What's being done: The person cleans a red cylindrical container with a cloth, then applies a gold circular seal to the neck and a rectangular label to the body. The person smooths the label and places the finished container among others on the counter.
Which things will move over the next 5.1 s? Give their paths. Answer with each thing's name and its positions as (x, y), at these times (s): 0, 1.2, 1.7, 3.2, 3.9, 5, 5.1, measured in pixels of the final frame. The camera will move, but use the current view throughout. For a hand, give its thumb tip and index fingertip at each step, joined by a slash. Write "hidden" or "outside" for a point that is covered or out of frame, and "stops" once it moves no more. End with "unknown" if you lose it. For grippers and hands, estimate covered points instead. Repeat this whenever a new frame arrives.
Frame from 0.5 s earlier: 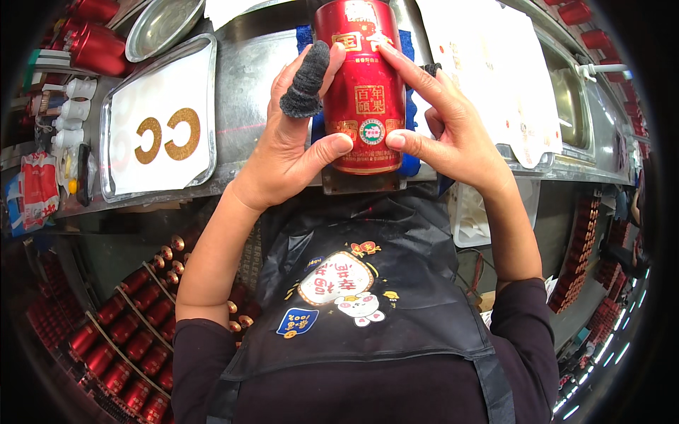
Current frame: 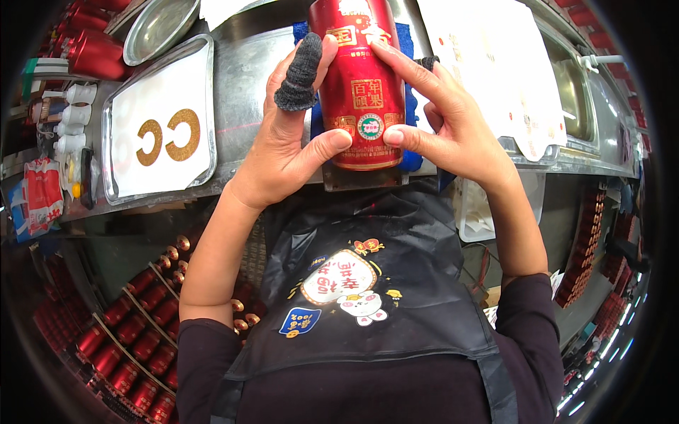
red bottle with gold lettering: (360, 81) (358, 77) (359, 77) (367, 77) (376, 77) (362, 73) (362, 73)
blue plastic scraper: (446, 179) (446, 179) (446, 179) (469, 99) (392, 8) (376, 150) (341, 181)
left hand: (352, 142)/(331, 53) (348, 141)/(298, 41) (360, 153)/(303, 46) (370, 154)/(308, 62) (390, 168)/(320, 67) (308, 129)/(287, 76) (305, 135)/(284, 82)
right hand: (385, 142)/(382, 50) (398, 114)/(406, 31) (383, 132)/(403, 40) (466, 100)/(471, 68) (361, 13)/outside (382, 200)/(381, 199) (361, 217)/(363, 221)

